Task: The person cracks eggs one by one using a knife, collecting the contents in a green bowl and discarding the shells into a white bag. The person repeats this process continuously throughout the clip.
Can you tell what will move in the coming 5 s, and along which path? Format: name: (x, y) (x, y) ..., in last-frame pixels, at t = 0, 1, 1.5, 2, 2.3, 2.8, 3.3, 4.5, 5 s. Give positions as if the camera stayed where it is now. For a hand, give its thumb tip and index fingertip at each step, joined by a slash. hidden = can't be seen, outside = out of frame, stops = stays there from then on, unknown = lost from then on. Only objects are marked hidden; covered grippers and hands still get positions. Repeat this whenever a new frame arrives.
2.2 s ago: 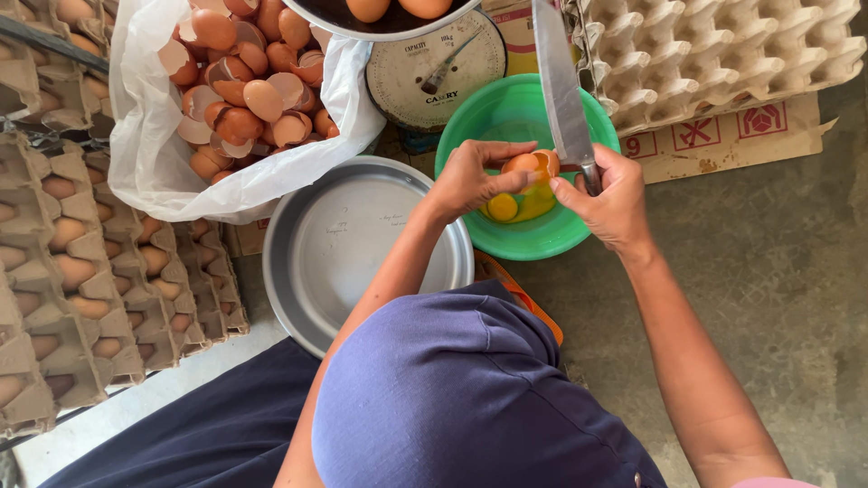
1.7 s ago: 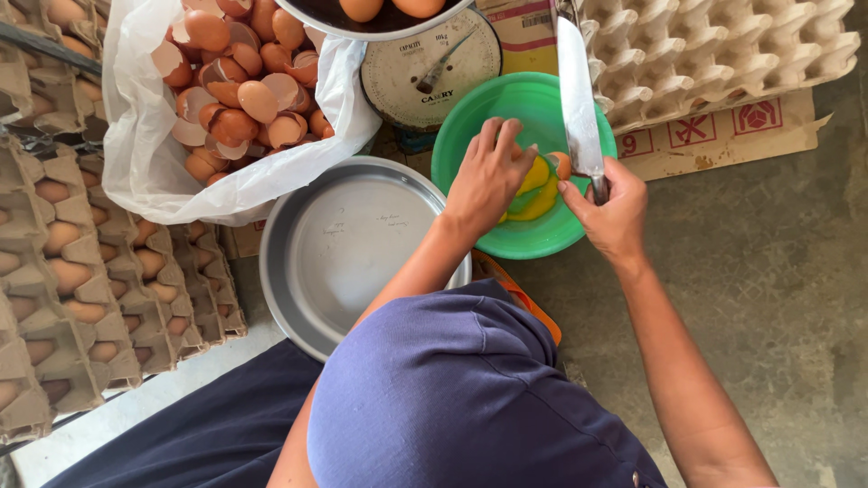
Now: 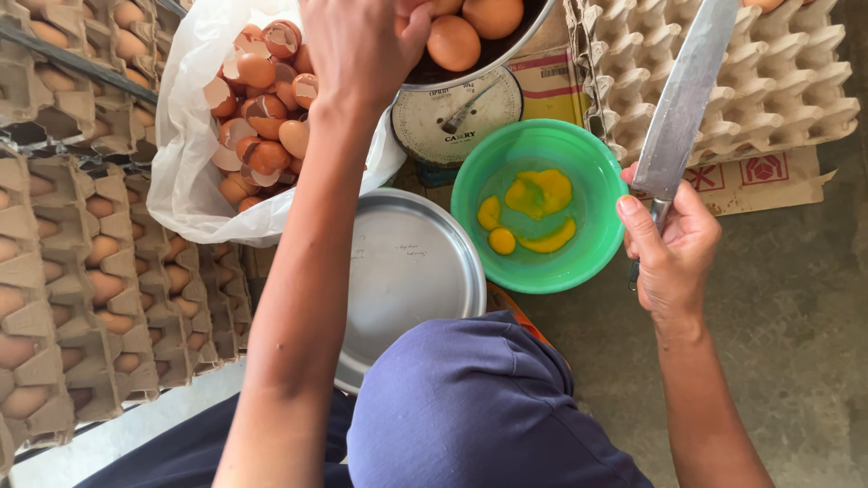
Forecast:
large kitchen knife: (674, 136) (594, 151) (571, 156) (575, 160) (582, 158) (605, 158) (622, 160) (556, 161) (707, 130)
brown egg: hidden (540, 188) (546, 205) (547, 208) (549, 209) (538, 205) (541, 204) (508, 195) (224, 132)
right hand: (621, 202)/(631, 178) (598, 216)/(618, 164) (553, 225)/(562, 211) (558, 225)/(569, 215) (568, 221)/(572, 208) (589, 216)/(596, 205) (601, 214)/(610, 206) (561, 211)/(576, 186) (639, 198)/(651, 192)

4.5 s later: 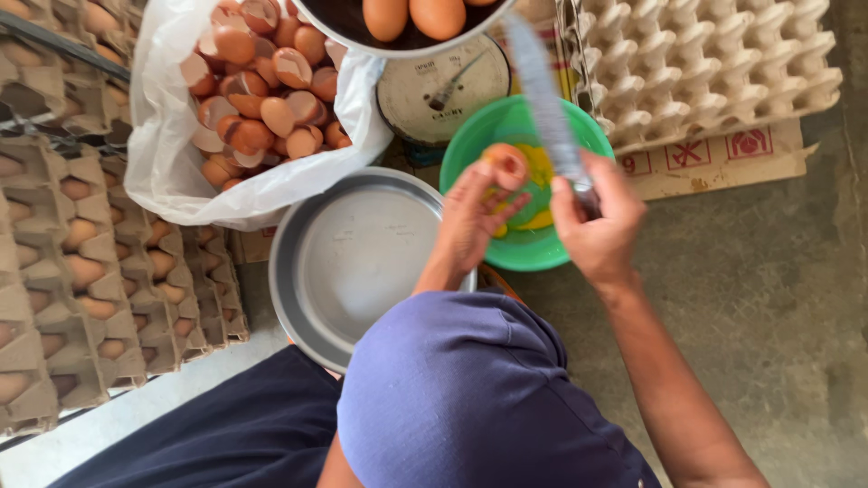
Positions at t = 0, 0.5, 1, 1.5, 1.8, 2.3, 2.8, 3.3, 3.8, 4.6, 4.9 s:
large kitchen knife: (553, 129) (707, 90) (677, 96) (622, 115) (573, 115) (545, 133) (551, 133) (567, 136) (626, 135) (688, 97) (676, 98)
brown egg: (505, 167) (211, 99) stops
brown egg: hidden hidden outside (516, 135) (526, 147) (523, 181) (530, 181) (537, 175) (542, 176) hidden hidden
left hand: (484, 164)/(500, 159) outside outside (509, 151)/(522, 122) (518, 166)/(525, 137) (528, 176)/(531, 164) (533, 187)/(533, 163) (548, 198)/(547, 146) (537, 199)/(553, 141) unknown
right hand: (558, 180)/(574, 154) (638, 163)/(650, 157) (621, 175)/(629, 163) (623, 193)/(651, 146) (591, 185)/(606, 130) (533, 200)/(545, 180) (544, 200)/(552, 182) (560, 192)/(571, 164) (595, 194)/(616, 173) (628, 173)/(655, 146) (626, 168)/(640, 152)

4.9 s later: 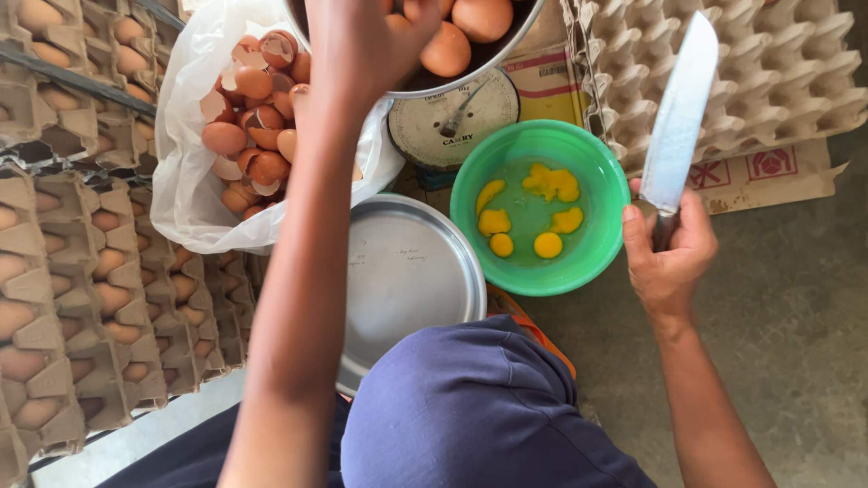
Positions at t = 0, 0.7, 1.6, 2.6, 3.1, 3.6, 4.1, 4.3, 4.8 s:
large kitchen knife: (675, 136) (542, 192) (551, 166) (570, 166) (641, 157) (677, 141) (651, 136) (593, 145) (554, 156)
brown egg: (401, 11) (524, 203) (533, 213) (544, 212) (465, 174) hidden hidden hidden hidden
brown egg: hidden hidden hidden hidden hidden hidden (436, 31) (517, 150) (525, 183)
left hand: (417, 38)/outside (526, 231)/(520, 178) (543, 219)/(549, 187) (544, 238)/(558, 179) (475, 196)/(460, 143) unknown
right hand: (627, 205)/(641, 189) (578, 236)/(573, 194) (541, 232)/(556, 221) (562, 225)/(576, 196) (604, 222)/(625, 192) (623, 214)/(646, 182) (617, 206)/(615, 190) (609, 219)/(626, 173) (582, 221)/(592, 172)

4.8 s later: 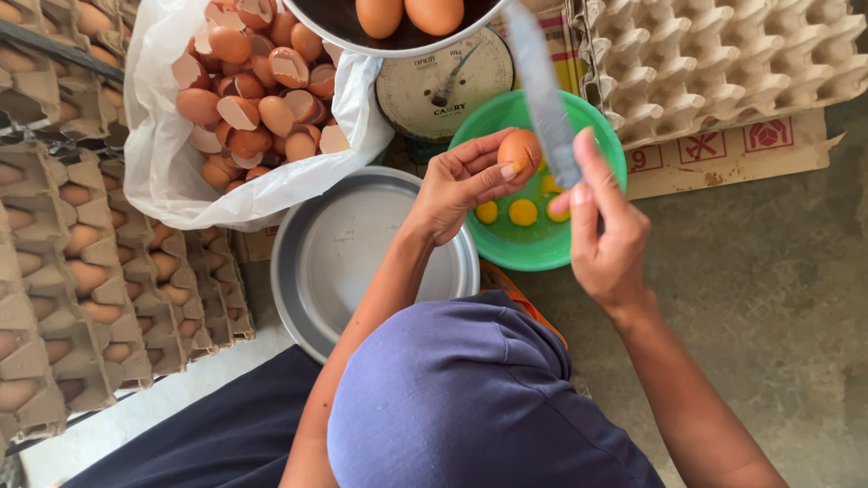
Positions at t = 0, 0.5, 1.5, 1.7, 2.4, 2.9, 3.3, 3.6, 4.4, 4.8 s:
large kitchen knife: (551, 119) (556, 121) (587, 130) (587, 140) (639, 125) (625, 116) (569, 105) (577, 116) (564, 138) (579, 135)
brown egg: (519, 152) (532, 174) (548, 184) (536, 189) hidden hidden hidden hidden hidden hidden
brown egg: hidden hidden hidden hidden outside (433, 67) (494, 138) (516, 158) (536, 198) (545, 192)
left hand: (508, 171)/(514, 137) (528, 176)/(532, 155) (554, 202)/(553, 161) (539, 209)/(543, 167) (313, 9)/outside unknown
right hand: (578, 188)/(590, 135) (540, 193)/(559, 175) (567, 205)/(576, 171) (582, 204)/(589, 174) (601, 200)/(611, 167) (594, 188)/(597, 165) (587, 190)/(605, 137) (597, 187)/(612, 127) (547, 210)/(556, 193) (559, 207)/(571, 191)

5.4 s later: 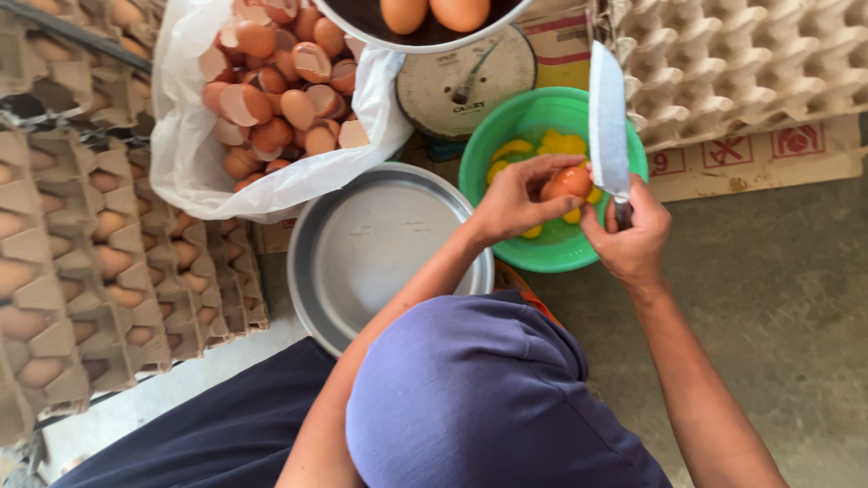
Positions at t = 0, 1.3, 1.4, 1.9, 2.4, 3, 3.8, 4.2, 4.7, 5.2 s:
large kitchen knife: (610, 142) (657, 107) (617, 104) (535, 140) (573, 122) (583, 133) (594, 143) (638, 114) (681, 104) (676, 92)
brown egg: hidden hidden (421, 14) (513, 154) (538, 181) (551, 189) (555, 193) (511, 155) hidden hidden
right hand: (582, 204)/(595, 168) (618, 184)/(621, 160) (615, 183)/(610, 154) (574, 199)/(569, 147) (548, 197)/(565, 180) (567, 203)/(579, 186) (573, 200)/(588, 188) (598, 182)/(609, 172) (626, 172)/(640, 160) (627, 163)/(634, 154)

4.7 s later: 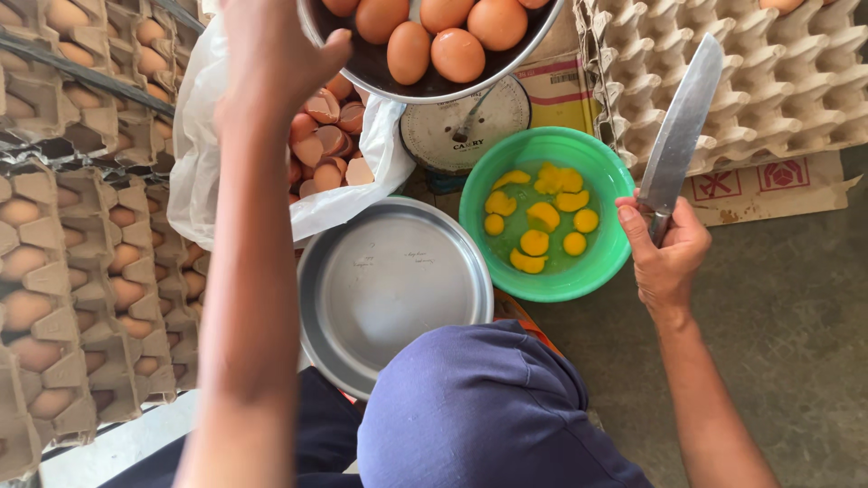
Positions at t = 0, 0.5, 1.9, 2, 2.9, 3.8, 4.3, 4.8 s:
large kitchen knife: (674, 146) (669, 136) (594, 162) (590, 164) (605, 170) (670, 172) (680, 154) (665, 148)
brown egg: (340, 4) outside (562, 211) (560, 213) (562, 220) (278, 137) hidden hidden
left hand: (333, 41)/outside (358, 18)/outside (571, 216)/(573, 188) (570, 221)/(573, 192) (544, 248)/(586, 194) (292, 147)/(269, 90) outside unknown
right hand: (624, 210)/(637, 198) (624, 202)/(631, 193) (572, 228)/(588, 219) (570, 232)/(585, 222) (580, 231)/(594, 211) (623, 234)/(640, 204) (624, 225)/(644, 191) (621, 221)/(629, 203)

